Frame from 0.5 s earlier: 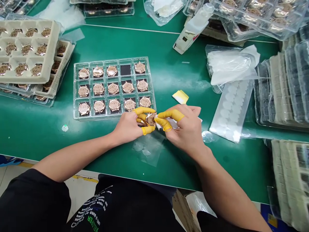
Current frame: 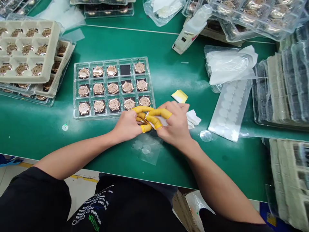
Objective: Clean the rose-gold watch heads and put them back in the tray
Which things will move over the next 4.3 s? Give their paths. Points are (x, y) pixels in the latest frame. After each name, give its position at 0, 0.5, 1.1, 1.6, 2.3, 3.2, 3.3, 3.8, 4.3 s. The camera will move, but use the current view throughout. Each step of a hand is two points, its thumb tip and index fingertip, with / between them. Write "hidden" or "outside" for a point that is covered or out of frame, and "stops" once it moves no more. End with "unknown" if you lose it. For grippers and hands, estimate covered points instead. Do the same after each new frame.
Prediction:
rose-gold watch head: (149, 119) (153, 118) stops
small white wipe: (163, 121) (166, 125) (180, 106) stops
clear sheet of round protective films: (146, 146) (151, 146) (155, 141) (154, 141) (155, 142) (154, 144) (155, 144) (155, 144) (156, 141)
right hand: (157, 117)/(154, 117) (154, 117)/(151, 117) (165, 119)/(163, 114) (165, 121)/(163, 111) (163, 118)/(167, 115) (153, 118)/(156, 118) stops

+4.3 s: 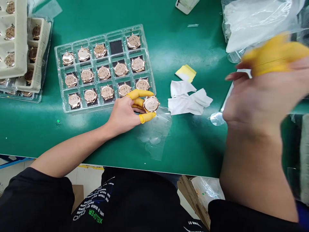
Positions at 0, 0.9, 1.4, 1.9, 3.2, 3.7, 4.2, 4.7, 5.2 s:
rose-gold watch head: (151, 104) (150, 106) (151, 106) (154, 107) hidden (112, 45) stops
rose-gold watch head: (100, 50) (100, 50) (100, 50) (100, 50) (97, 54) (151, 104) (152, 106) (148, 103) (144, 107)
small yellow pad: (186, 73) (153, 105) (165, 101) (195, 58) (201, 40) stops
small white wipe: (182, 88) (182, 88) (182, 88) (182, 88) (182, 88) (182, 88) (182, 88) (181, 103) (159, 107)
clear sheet of round protective films: (155, 130) (152, 134) (151, 134) (150, 134) (147, 132) (148, 134) (159, 129) (155, 130) (151, 136)
left hand: (155, 117)/(153, 96) (154, 118)/(154, 99) (153, 118)/(153, 98) (153, 119)/(157, 100) (151, 116)/(156, 107) (157, 120)/(155, 96) (155, 119)/(153, 100) stops

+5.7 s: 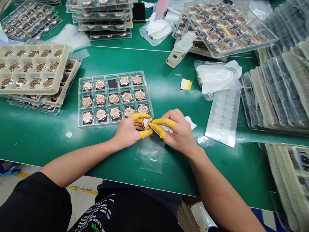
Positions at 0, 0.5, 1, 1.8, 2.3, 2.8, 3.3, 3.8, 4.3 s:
small white wipe: (166, 128) (162, 124) (158, 126) (158, 126) (203, 36) (192, 39) (196, 80) (159, 126) (159, 129)
right hand: (151, 125)/(149, 123) (151, 123)/(149, 122) (152, 123)/(150, 122) (151, 122)/(150, 121) (198, 29)/(205, 31) (200, 19)/(200, 38) (179, 73)/(184, 76) (152, 124)/(151, 122) (151, 124)/(150, 123)

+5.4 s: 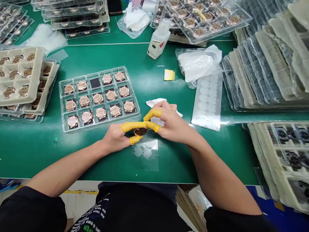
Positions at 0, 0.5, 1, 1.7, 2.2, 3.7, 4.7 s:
rose-gold watch head: (141, 131) (139, 128) (137, 124) stops
small yellow pad: (169, 75) (169, 75) (169, 75) (169, 75) (169, 75) hidden (155, 116)
clear sheet of round protective films: (146, 150) (147, 149) (144, 140) (142, 145) stops
left hand: (140, 135)/(145, 126) (142, 137)/(143, 122) (143, 134)/(139, 117) stops
right hand: (148, 124)/(145, 123) (149, 118)/(144, 117) (151, 110)/(151, 109) (136, 121)/(140, 122) (138, 121)/(140, 121) unknown

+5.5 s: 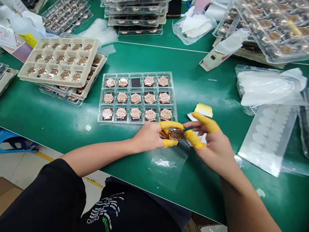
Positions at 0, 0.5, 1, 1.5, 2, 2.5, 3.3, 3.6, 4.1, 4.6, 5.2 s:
rose-gold watch head: (176, 134) (137, 80) stops
rose-gold watch head: (123, 82) (123, 82) (123, 84) (180, 116) (178, 134) (175, 130) (174, 129) (176, 129) (179, 131) (177, 130) (174, 128)
small white wipe: (193, 116) (193, 116) (193, 116) (193, 116) (193, 116) (195, 134) (195, 134) (203, 117) stops
clear sheet of round protective films: (169, 158) (173, 156) (174, 156) (172, 155) (181, 153) (176, 153) (176, 151) (179, 148) (180, 153) (178, 155) (177, 149)
left hand: (177, 145)/(182, 129) (181, 147)/(181, 134) (173, 143)/(174, 140) (181, 145)/(179, 128) (176, 145)/(176, 128) (177, 144)/(175, 126) (176, 141)/(174, 123) (178, 141)/(174, 123) (178, 143)/(176, 124) (178, 142)/(176, 123) (177, 141)/(174, 121)
right hand: (186, 133)/(189, 117) (140, 79)/(140, 76) (122, 86)/(125, 80) (171, 114)/(178, 99) (187, 122)/(186, 114) (186, 128)/(188, 130) (179, 129)/(178, 129) (196, 120)/(196, 115) (195, 135)/(192, 129) (195, 136)/(193, 134) (215, 142)/(217, 142)

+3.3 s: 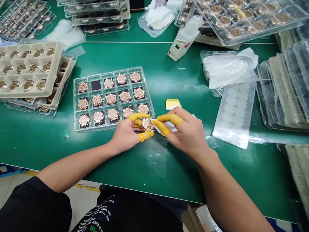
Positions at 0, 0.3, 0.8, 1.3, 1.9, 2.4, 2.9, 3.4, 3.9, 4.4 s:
small white wipe: (167, 126) (172, 109) stops
right hand: (152, 124)/(152, 124) (167, 112)/(166, 107) (168, 127)/(164, 122) (169, 127)/(167, 125) (179, 132)/(181, 132) (152, 129)/(154, 126) (151, 128)/(154, 126) (149, 126)/(153, 126) (163, 116)/(166, 113) (174, 105)/(178, 102)

